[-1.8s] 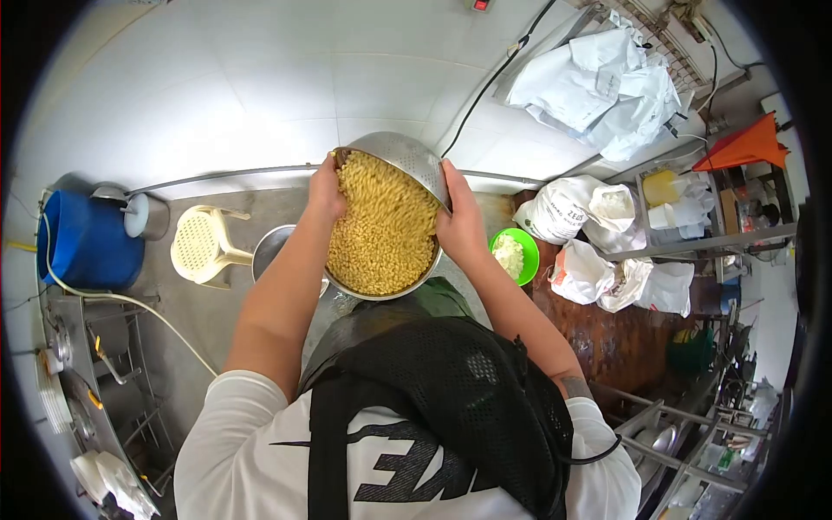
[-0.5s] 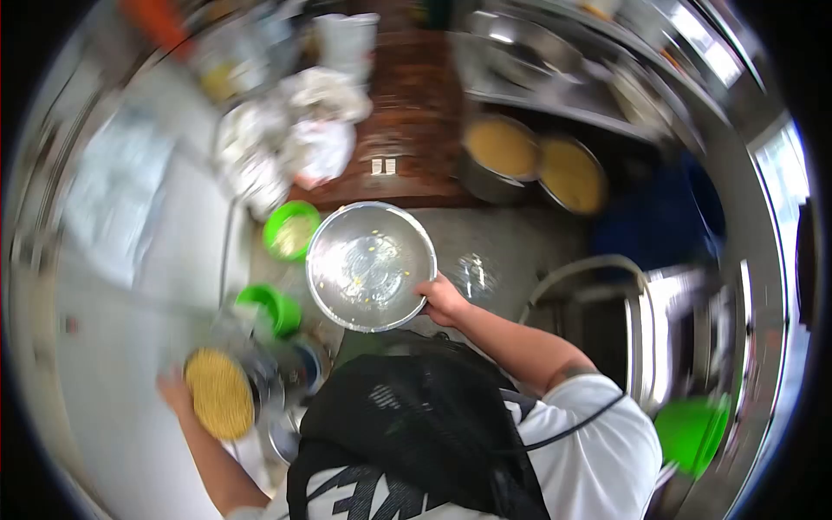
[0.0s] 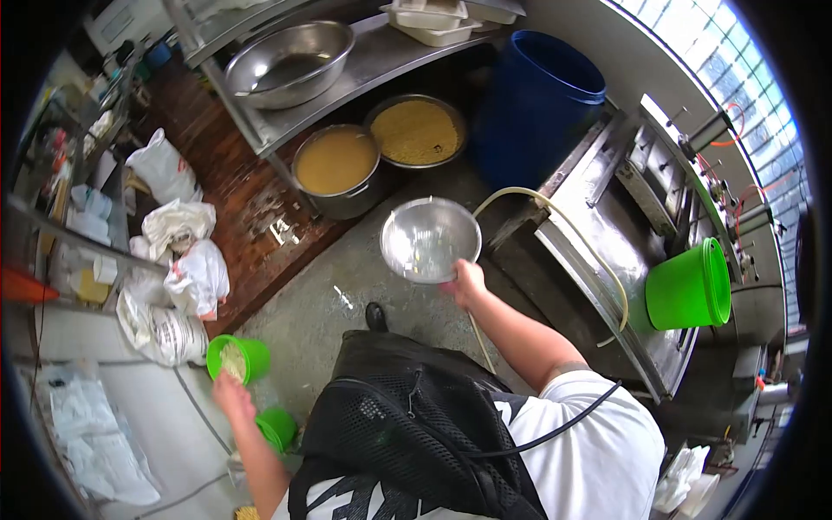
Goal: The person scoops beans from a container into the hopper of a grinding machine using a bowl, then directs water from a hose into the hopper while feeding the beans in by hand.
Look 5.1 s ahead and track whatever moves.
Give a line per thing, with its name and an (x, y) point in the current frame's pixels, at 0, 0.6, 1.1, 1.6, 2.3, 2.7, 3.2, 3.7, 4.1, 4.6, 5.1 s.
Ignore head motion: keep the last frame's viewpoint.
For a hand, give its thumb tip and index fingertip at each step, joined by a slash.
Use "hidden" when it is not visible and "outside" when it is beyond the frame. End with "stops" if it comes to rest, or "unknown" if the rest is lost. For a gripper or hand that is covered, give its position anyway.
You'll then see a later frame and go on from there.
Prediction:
perforated steel bowl: (430, 240) (439, 136) (439, 136) (439, 136) hidden hidden hidden hidden hidden hidden hidden
pale yellow water hose: (572, 227) (572, 227) (572, 227) (611, 268) (546, 399) (409, 446) outside outside outside outside outside
left hand: (221, 369)/(228, 379) (342, 166)/(331, 180) (442, 87)/(433, 86) (530, 190)/(521, 191) (553, 395)/(547, 393) (404, 472)/(405, 463) outside outside outside outside outside
right hand: (451, 260)/(453, 257) (461, 235)/(459, 240) (561, 268)/(556, 270) (638, 262)/(639, 264) (512, 314)/(519, 317) (357, 470)/(361, 466) outside outside outside unknown

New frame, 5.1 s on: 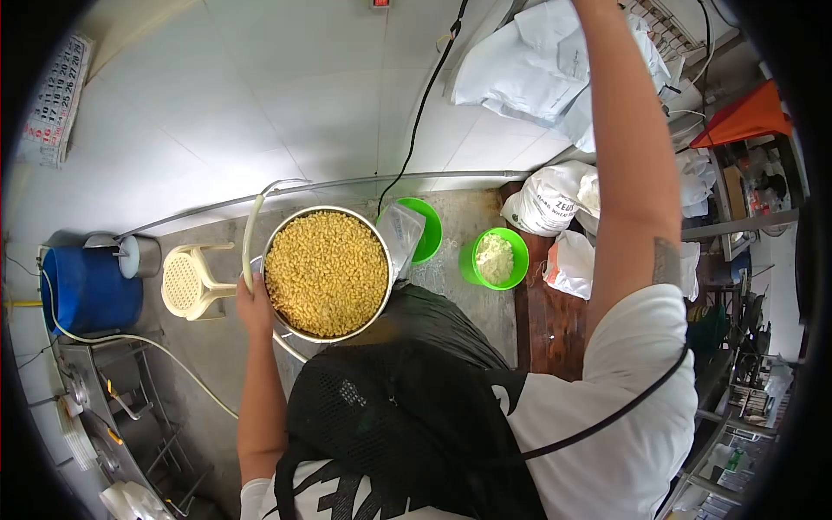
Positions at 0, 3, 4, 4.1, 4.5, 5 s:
pale yellow water hose: (247, 247) (223, 330) (254, 254) (231, 270) (232, 340) (242, 374)
left hand: (257, 274)/(255, 275) (286, 291)/(291, 297) (259, 272)/(263, 287) (235, 289)/(243, 305) (228, 372)/(242, 384) (246, 399)/(256, 408)

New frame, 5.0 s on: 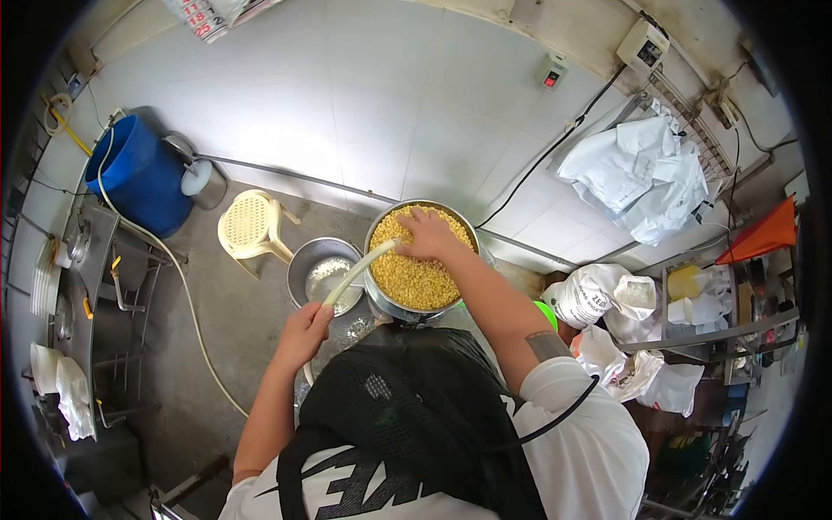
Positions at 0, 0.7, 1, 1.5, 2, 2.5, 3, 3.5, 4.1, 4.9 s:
pale yellow water hose: (348, 278) (361, 289) (361, 291) (384, 300) (384, 322) (367, 318) (350, 306) (376, 286) (349, 315) (365, 297)
left hand: (328, 308)/(327, 325) (340, 312)/(343, 327) (343, 318)/(345, 333) (372, 338)/(374, 352) (382, 360)/(382, 371) (359, 351)/(360, 363) (336, 332)/(340, 346) (360, 313)/(354, 324) (335, 355)/(337, 370) (349, 335)/(349, 350)
right hand: (399, 253)/(403, 220) (434, 244)/(429, 239) (436, 292)/(442, 263) (416, 293)/(409, 259) (417, 292)/(401, 272) (444, 304)/(444, 280) (431, 316)/(440, 279) (425, 323)/(436, 283) (415, 251)/(433, 214) (441, 246)/(433, 241)

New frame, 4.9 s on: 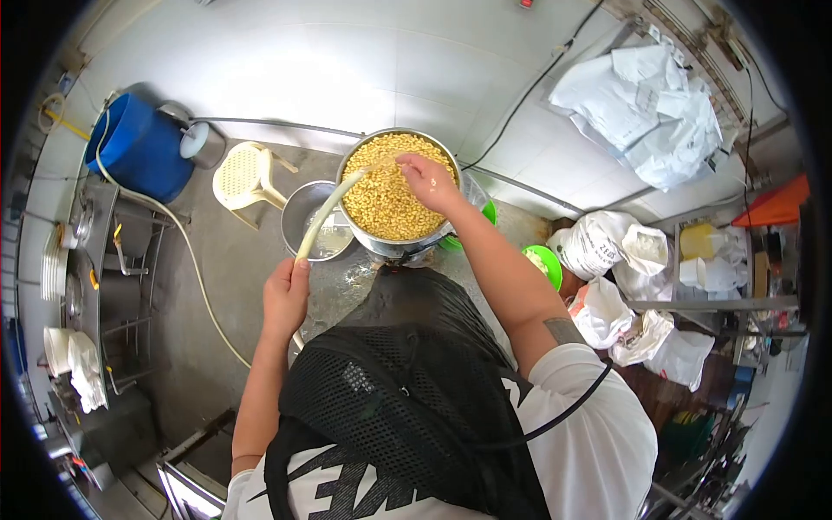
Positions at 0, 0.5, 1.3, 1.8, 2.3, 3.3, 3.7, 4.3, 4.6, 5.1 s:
pale yellow water hose: (318, 221) (337, 223) (341, 224) (329, 231) (332, 251) (313, 234) (335, 235) (342, 239) (324, 234) (316, 241)
left hand: (302, 261)/(304, 278) (318, 263)/(322, 279) (320, 264)/(325, 276) (312, 270)/(315, 287) (315, 281)/(316, 295) (300, 272)/(303, 289) (321, 273)/(319, 286) (324, 275)/(324, 290) (313, 273)/(317, 286) (305, 276)/(306, 285)
right hand: (406, 168)/(400, 164) (407, 250)/(414, 210) (410, 251)/(416, 210) (400, 245)/(406, 207) (381, 212)/(380, 177) (365, 168)/(374, 140) (383, 207)/(375, 181) (406, 220)/(396, 188) (384, 186)/(382, 165) (353, 199)/(359, 161)

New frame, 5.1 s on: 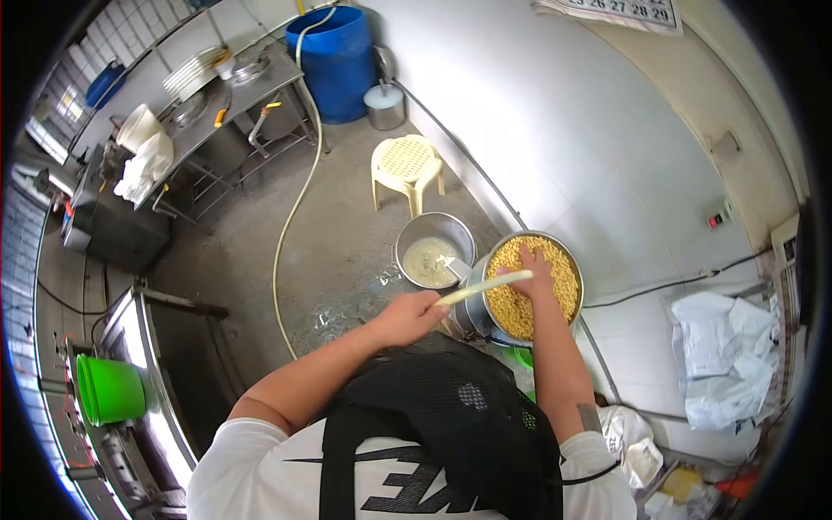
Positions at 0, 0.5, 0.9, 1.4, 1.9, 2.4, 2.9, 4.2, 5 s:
pale yellow water hose: (473, 290) (483, 284) (492, 298) (502, 292) (503, 288) (478, 294) (450, 276) (501, 299) (491, 290)
left hand: (446, 308)/(434, 312) (457, 310)/(445, 313) (458, 314)/(448, 320) (469, 307)/(460, 314) (472, 303)/(456, 311) (446, 309)/(433, 313) (421, 292)/(409, 298) (476, 323)/(460, 332) (462, 316)/(450, 326)
right hand: (500, 272)/(523, 247) (553, 286)/(556, 275) (521, 320)/(533, 298) (514, 338)/(539, 318) (510, 339)/(537, 315) (499, 303)/(532, 278) (508, 275)/(531, 243) (512, 324)/(514, 289) (520, 284)/(531, 256)

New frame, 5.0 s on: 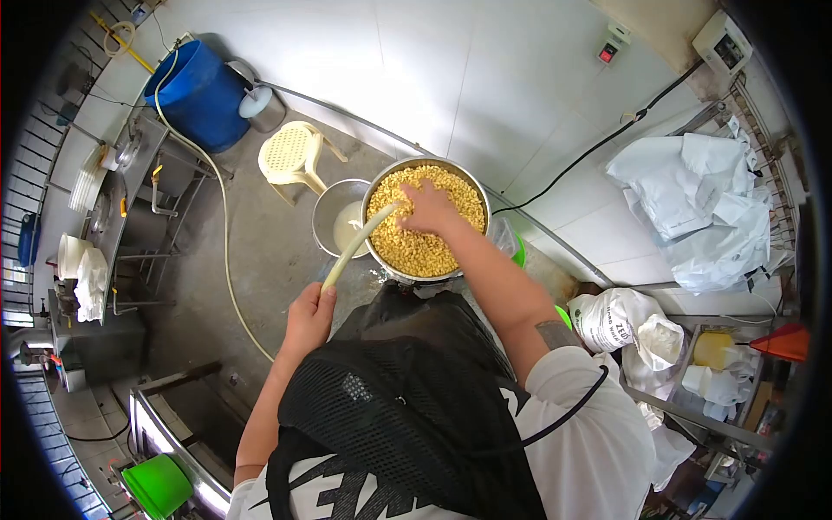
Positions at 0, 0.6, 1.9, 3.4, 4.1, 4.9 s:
pale yellow water hose: (351, 250) (344, 262) (345, 251) (368, 240) (363, 246) (368, 257)
right hand: (400, 223)/(404, 189) (426, 205)/(429, 188) (398, 249)/(407, 202) (427, 254)/(437, 225) (427, 254)/(436, 225) (419, 245)/(433, 207)

